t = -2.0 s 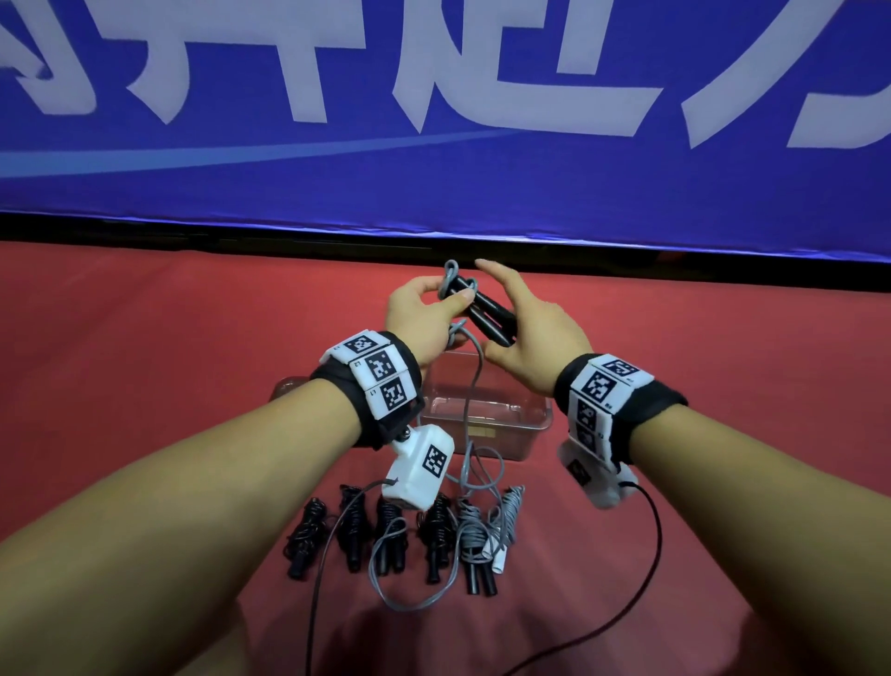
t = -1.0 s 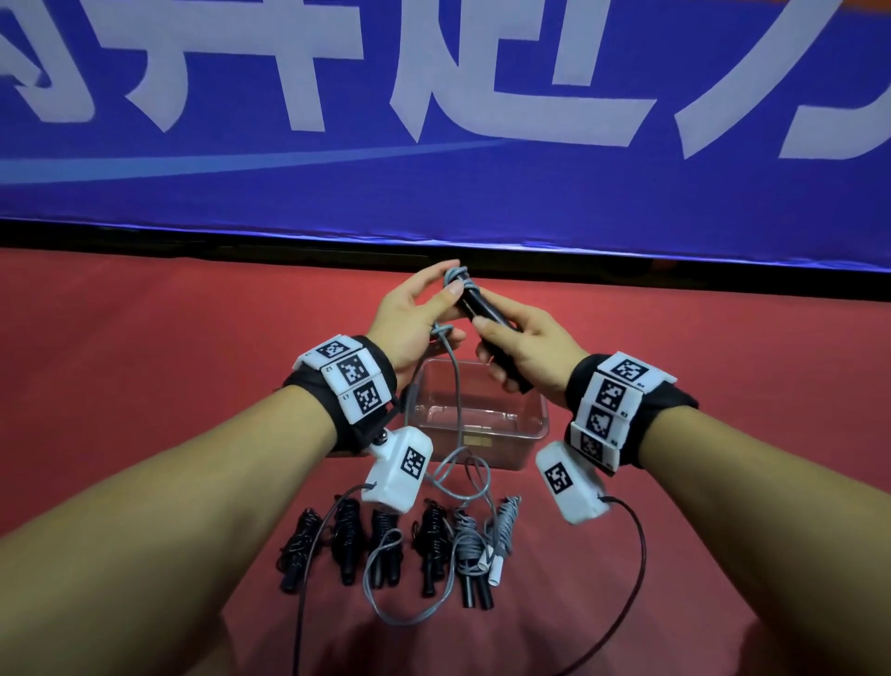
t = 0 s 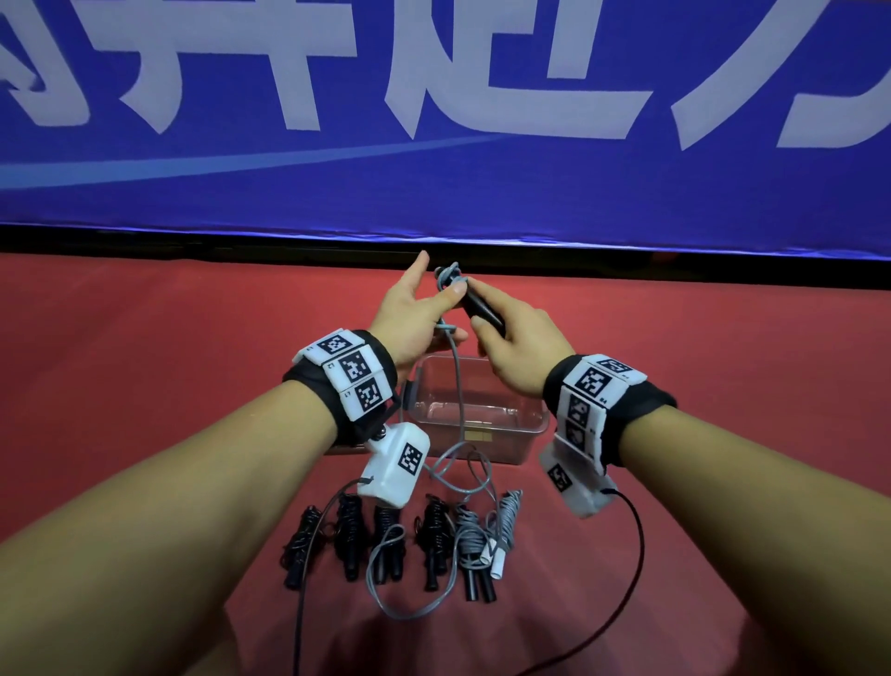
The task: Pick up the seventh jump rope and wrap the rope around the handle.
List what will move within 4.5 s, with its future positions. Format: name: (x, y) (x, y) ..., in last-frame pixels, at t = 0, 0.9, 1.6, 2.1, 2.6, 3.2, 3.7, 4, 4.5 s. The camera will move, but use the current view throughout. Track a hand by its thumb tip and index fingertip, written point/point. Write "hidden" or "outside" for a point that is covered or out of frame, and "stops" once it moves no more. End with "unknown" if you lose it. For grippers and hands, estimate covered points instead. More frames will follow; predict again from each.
gray jump rope with black handles: (473, 301) (465, 301) (484, 295) (473, 306) (462, 292) (492, 282) (490, 298) (491, 307) (480, 313)
left hand: (463, 282)/(425, 252) (459, 292)/(448, 269) (457, 271)/(448, 238) (457, 281)/(447, 266) (457, 272)/(440, 253) (448, 271)/(437, 252) (449, 276)/(454, 248) (462, 273)/(456, 259) (472, 289)/(457, 258)
right hand: (476, 315)/(465, 269) (473, 323)/(462, 264) (486, 301)/(470, 277) (470, 353)/(476, 262) (476, 325)/(470, 254) (489, 303)/(497, 249) (486, 295)/(466, 271) (481, 305)/(463, 286) (461, 348)/(489, 284)

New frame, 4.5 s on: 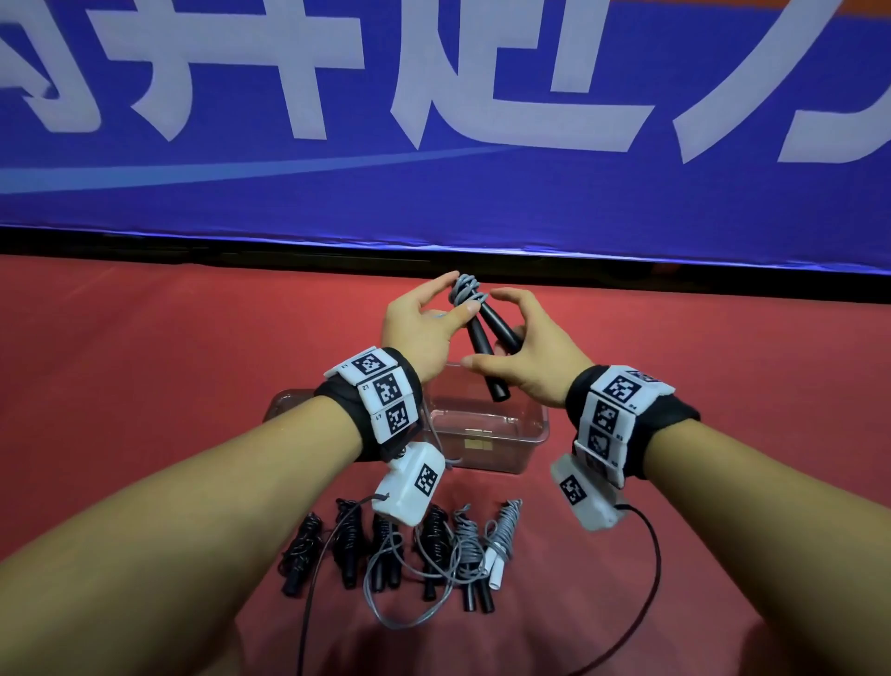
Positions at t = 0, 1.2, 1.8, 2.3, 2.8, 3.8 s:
gray jump rope with black handles: (482, 323) (480, 304) (473, 314) (483, 295) stops
left hand: (474, 300)/(459, 269) (460, 280)/(451, 258) (466, 288)/(445, 277) (465, 281)/(451, 257) (467, 275)/(450, 259) (469, 291)/(441, 271)
right hand: (463, 359)/(490, 295) (498, 303)/(473, 283) (476, 354)/(492, 281) (490, 320)/(493, 297) (495, 307)/(484, 320) (495, 319)/(502, 309)

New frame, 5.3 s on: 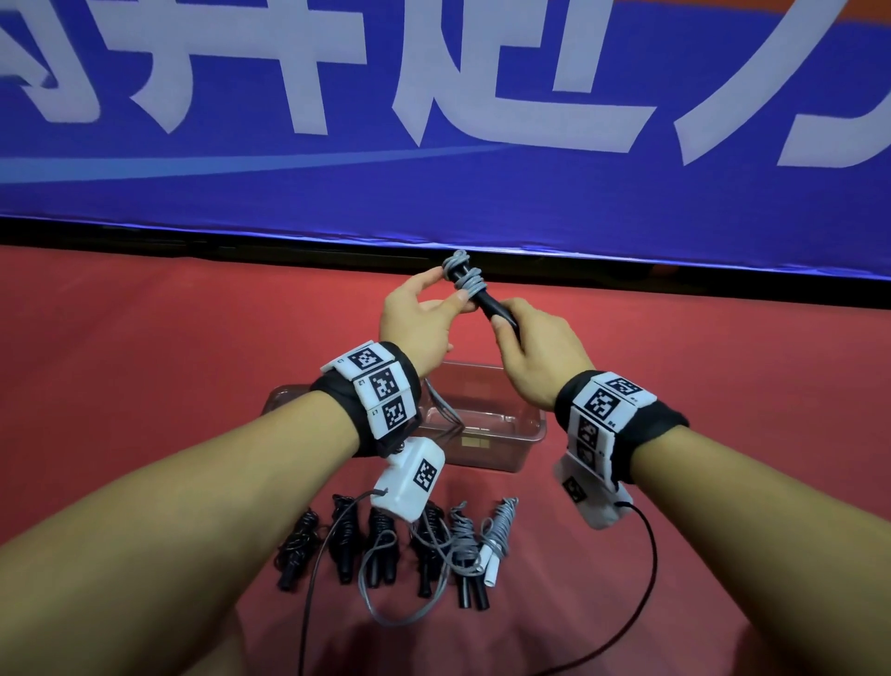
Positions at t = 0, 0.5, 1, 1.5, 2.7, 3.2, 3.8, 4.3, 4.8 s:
right hand: (496, 316)/(493, 313) (496, 305)/(491, 287) (468, 350)/(496, 294) (496, 309)/(498, 293) (483, 350)/(497, 300) (494, 319)/(493, 304) (500, 314)/(481, 323) (460, 354)/(495, 292) (491, 321)/(499, 302)

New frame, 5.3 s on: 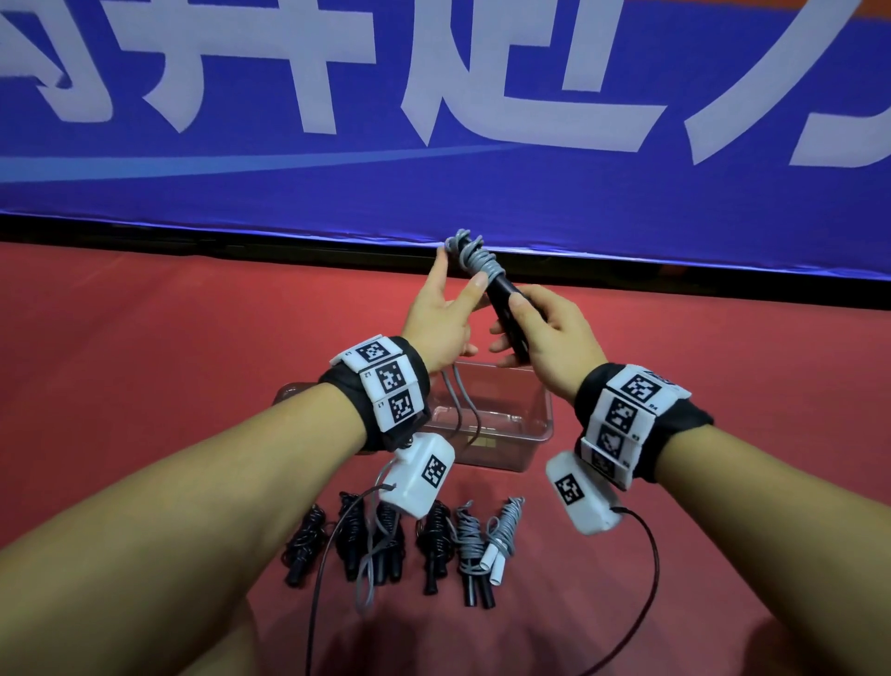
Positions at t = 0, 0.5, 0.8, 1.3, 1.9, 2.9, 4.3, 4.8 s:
left hand: (479, 274)/(442, 237) (485, 273)/(452, 257) (489, 269)/(448, 265) (466, 275)/(445, 257) (472, 275)/(457, 269) (472, 279)/(449, 264) (482, 279)/(462, 268) (484, 286)/(460, 280)
right hand: (513, 298)/(495, 304) (474, 349)/(515, 288) (501, 336)/(514, 294) (503, 309)/(496, 277) (483, 315)/(506, 279) (487, 321)/(515, 261) (513, 294)/(496, 301) (488, 343)/(505, 286)

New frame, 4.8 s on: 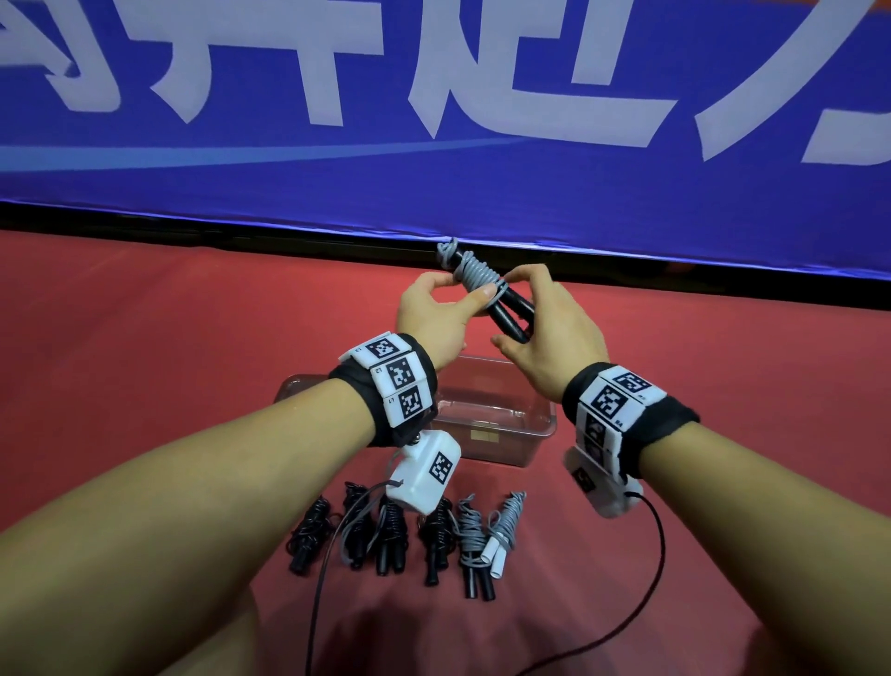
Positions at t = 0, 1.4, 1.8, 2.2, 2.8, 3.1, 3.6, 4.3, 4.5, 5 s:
left hand: (490, 279)/(465, 273) (491, 276)/(469, 272) (487, 278)/(457, 275) (487, 281)/(469, 263) (492, 275)/(464, 266) (498, 277)/(458, 273) (493, 285)/(467, 259) (495, 280)/(460, 249) (501, 279)/(453, 257) (498, 282)/(466, 260)
right hand: (493, 337)/(511, 279) (474, 338)/(506, 266) (493, 315)/(509, 270) (507, 304)/(517, 273) (485, 321)/(506, 267) (483, 339)/(503, 283) (509, 305)/(523, 272) (508, 292)/(505, 271) (479, 345)/(503, 275) (496, 321)/(511, 275)

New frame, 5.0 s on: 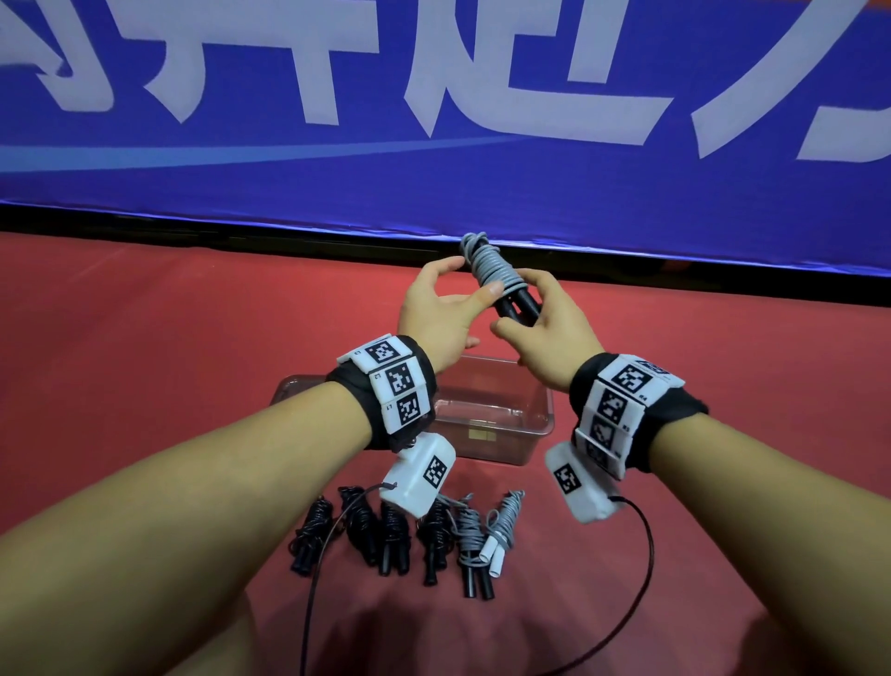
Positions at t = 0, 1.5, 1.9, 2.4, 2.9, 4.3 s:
gray jump rope with black handles: (500, 279) (495, 283) (487, 284) (495, 285) (487, 293) (484, 292)
right hand: (493, 321)/(509, 274) (503, 295)/(498, 281) (487, 324)/(502, 279) (516, 296)/(502, 290) (514, 288)/(493, 291) (509, 290)/(505, 291)

